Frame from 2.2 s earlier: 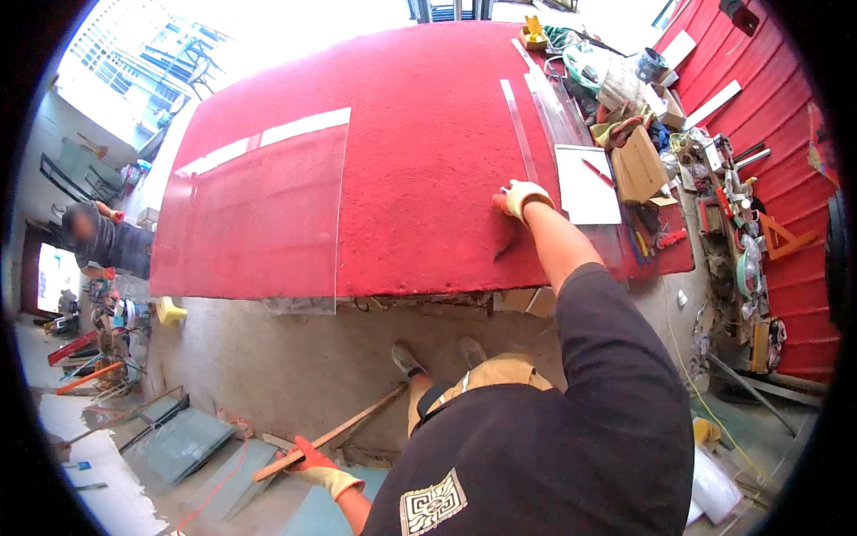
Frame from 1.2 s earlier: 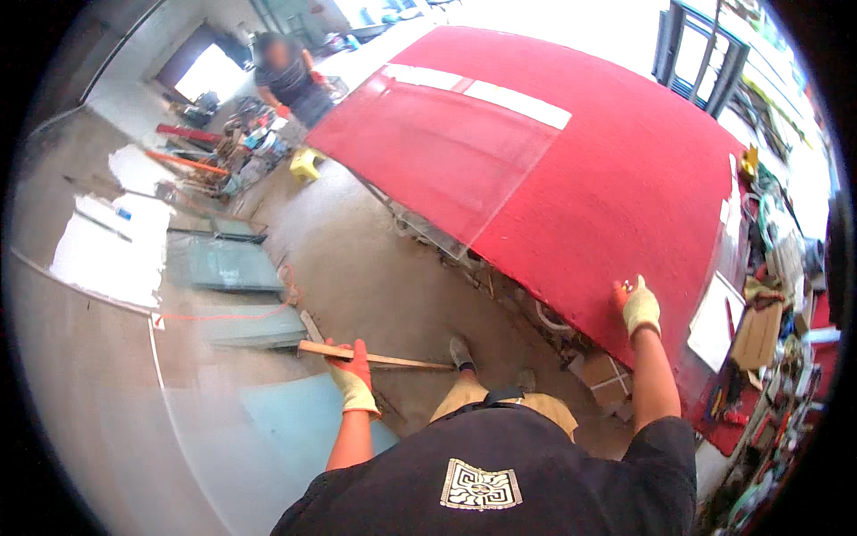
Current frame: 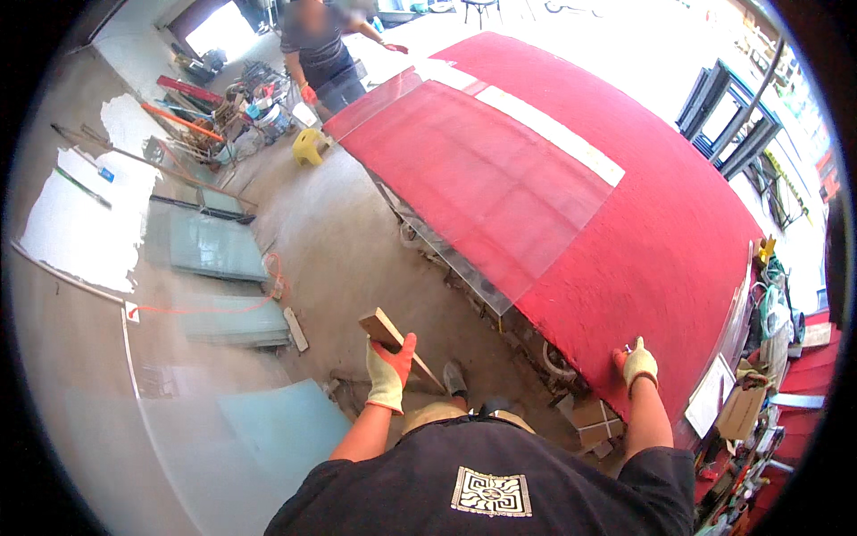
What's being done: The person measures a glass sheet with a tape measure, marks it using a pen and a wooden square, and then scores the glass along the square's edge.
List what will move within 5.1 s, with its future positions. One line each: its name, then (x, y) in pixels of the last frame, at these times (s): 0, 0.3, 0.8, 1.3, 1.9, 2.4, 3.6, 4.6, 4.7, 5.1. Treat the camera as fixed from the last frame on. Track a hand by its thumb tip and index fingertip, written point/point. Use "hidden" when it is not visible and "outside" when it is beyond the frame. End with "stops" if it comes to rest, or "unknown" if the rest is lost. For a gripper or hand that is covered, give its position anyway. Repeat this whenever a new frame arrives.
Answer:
wooden T-square with diagonal brace: (406, 354) (406, 357) (399, 372) (321, 348) (317, 325) (331, 331) (341, 304) (359, 239) (358, 227) (434, 221)
pen-style glass cutter with metal tip: (627, 350) (624, 345) (628, 340) (633, 337) (648, 341) (646, 342) (637, 354) (626, 333) (607, 307) (454, 277)
left hand: (414, 337)/(387, 331) (407, 337)/(380, 333) (410, 355)/(384, 352) (297, 317)/(271, 306) (330, 321)/(307, 307) (356, 328)/(332, 314) (334, 296)/(314, 288) (222, 40)/(244, 19) (238, 29)/(264, 3) outside
right hand: (618, 355)/(644, 338) (612, 351)/(640, 335) (618, 345)/(643, 330) (624, 341)/(643, 323) (634, 350)/(642, 334) (636, 340)/(649, 327) (626, 358)/(649, 341) (621, 326)/(646, 317) (612, 298)/(615, 292) (433, 271)/(439, 254)

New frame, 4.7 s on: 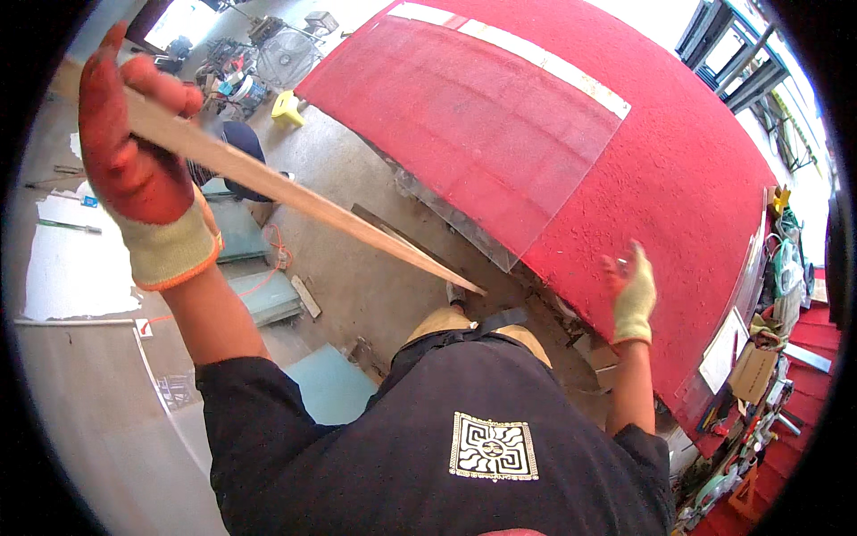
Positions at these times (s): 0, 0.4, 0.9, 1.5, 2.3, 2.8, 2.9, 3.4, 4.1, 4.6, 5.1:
wooden T-square with diagonal brace: (335, 218) (423, 207) (486, 171) (504, 173) (514, 174) (528, 152) (525, 149) (511, 141) (529, 135) stops
yellow tape measure: (648, 287) (649, 293) (649, 293) (649, 293) (649, 293) (649, 295) (649, 294) (642, 269) (551, 239) (552, 260) (588, 312)
pen-style glass cutter with metal tip: (621, 264) (450, 257) (605, 99) (593, 120) (605, 267) (650, 316) (651, 307) hidden hidden hidden hidden
right hand: (626, 255)/(629, 246) (426, 252)/(430, 232) (585, 87)/(565, 71) (590, 113)/(574, 116) (585, 250)/(587, 257) (636, 304)/(663, 320) (636, 294)/(665, 310) (638, 263)/(636, 266) (553, 257)/(546, 232) (530, 244)/(525, 235) (563, 282)/(554, 292)

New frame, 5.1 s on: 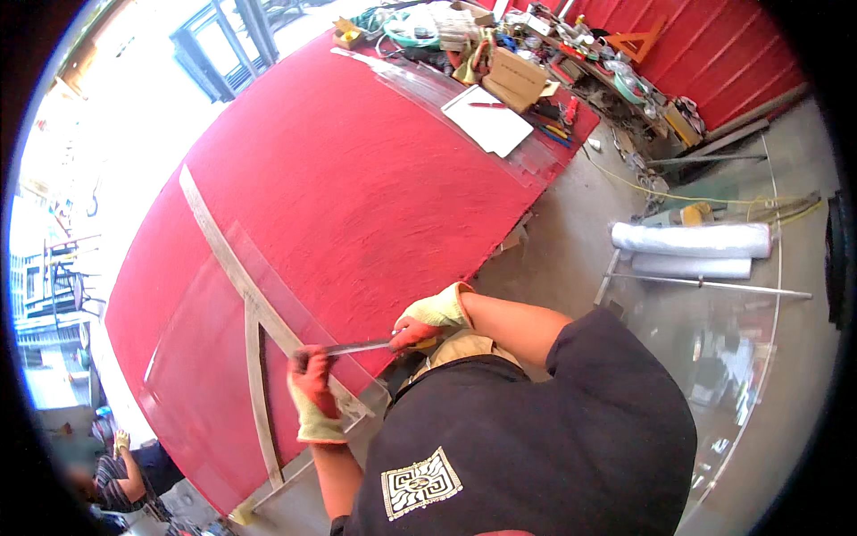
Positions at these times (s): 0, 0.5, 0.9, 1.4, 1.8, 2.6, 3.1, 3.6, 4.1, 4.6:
wooden T-square with diagonal brace: (257, 335) (257, 335) (257, 335) (257, 335) (269, 349) (278, 357) (285, 351) (285, 338) stops
yellow tape measure: (420, 342) (499, 322) (481, 327) (431, 323) (375, 340) (249, 380) (244, 374) (280, 305) (289, 298) (292, 295)
left hand: (320, 353)/(316, 348) (154, 426)/(156, 418) (226, 402)/(226, 382) (280, 402)/(279, 391) (304, 437)/(307, 431) (325, 443)/(340, 456) (325, 446)/(343, 445) (313, 463)/(323, 453) stops
right hand: (394, 348)/(406, 347) (470, 337)/(480, 334) (450, 340)/(457, 335) (427, 320)/(442, 313) (385, 307)/(398, 306) (259, 357)/(271, 341) (260, 345)/(270, 330) (317, 275)/(333, 264) (320, 276)/(336, 262) (325, 275)/(340, 262)

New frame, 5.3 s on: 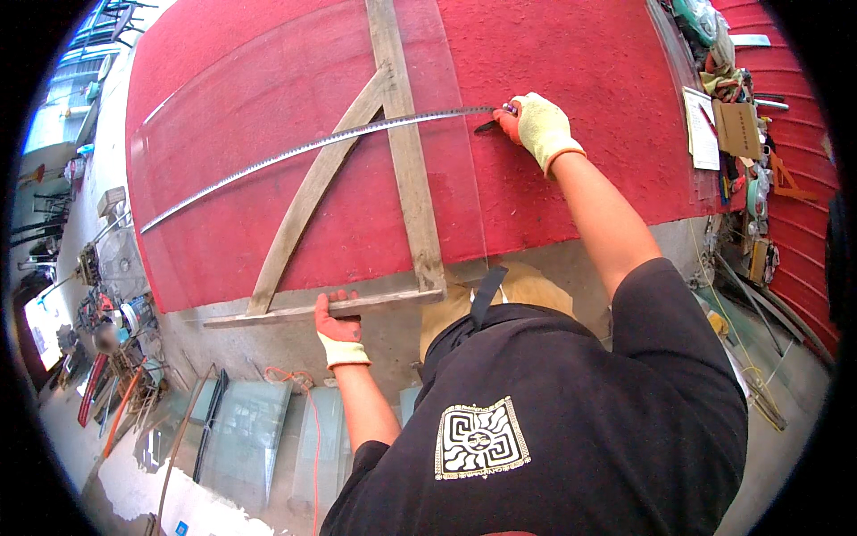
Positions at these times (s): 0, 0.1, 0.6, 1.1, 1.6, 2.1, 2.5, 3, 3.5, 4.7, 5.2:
wooden T-square with diagonal brace: (362, 137) (361, 138) (362, 138) (360, 139) (361, 139) (359, 138) (358, 141) (340, 168) (354, 134) (341, 129) (350, 141)

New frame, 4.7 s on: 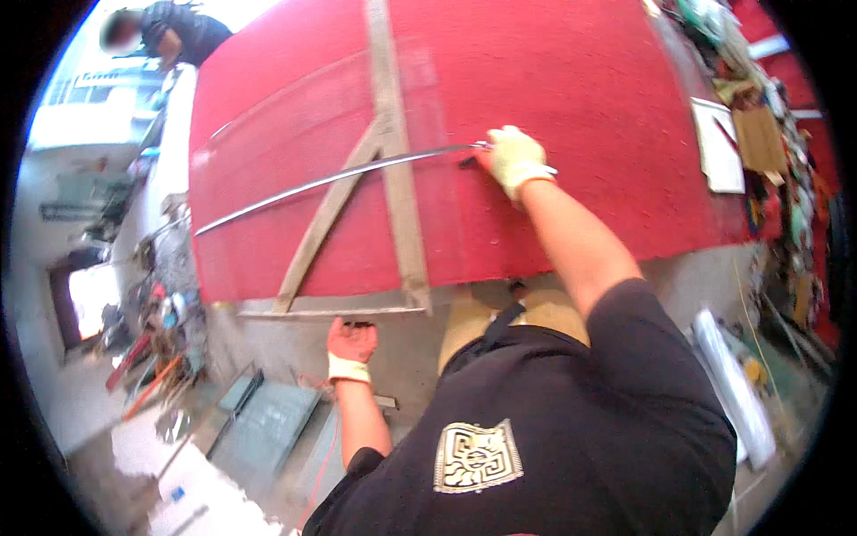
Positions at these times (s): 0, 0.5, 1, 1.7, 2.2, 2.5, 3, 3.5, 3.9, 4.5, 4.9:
left hand: (335, 320)/(347, 318) (340, 324)/(351, 318) (333, 324)/(345, 318) (327, 309)/(344, 304) (313, 316)/(325, 314) stops

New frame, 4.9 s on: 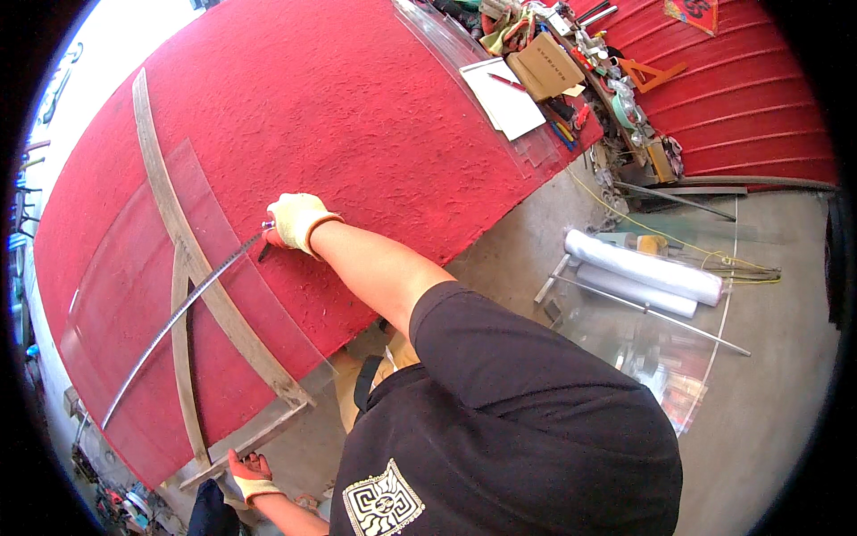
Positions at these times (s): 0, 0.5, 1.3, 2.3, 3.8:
wooden T-square with diagonal brace: (189, 297) (189, 296) (189, 296) (202, 298) (200, 320)
yellow tape measure: (273, 230) (274, 229) (274, 231) (294, 217) (317, 206)
right hand: (268, 239)/(279, 223) (269, 237)/(281, 222) (271, 237)/(282, 222) (278, 225)/(292, 206) (294, 206)/(308, 193)

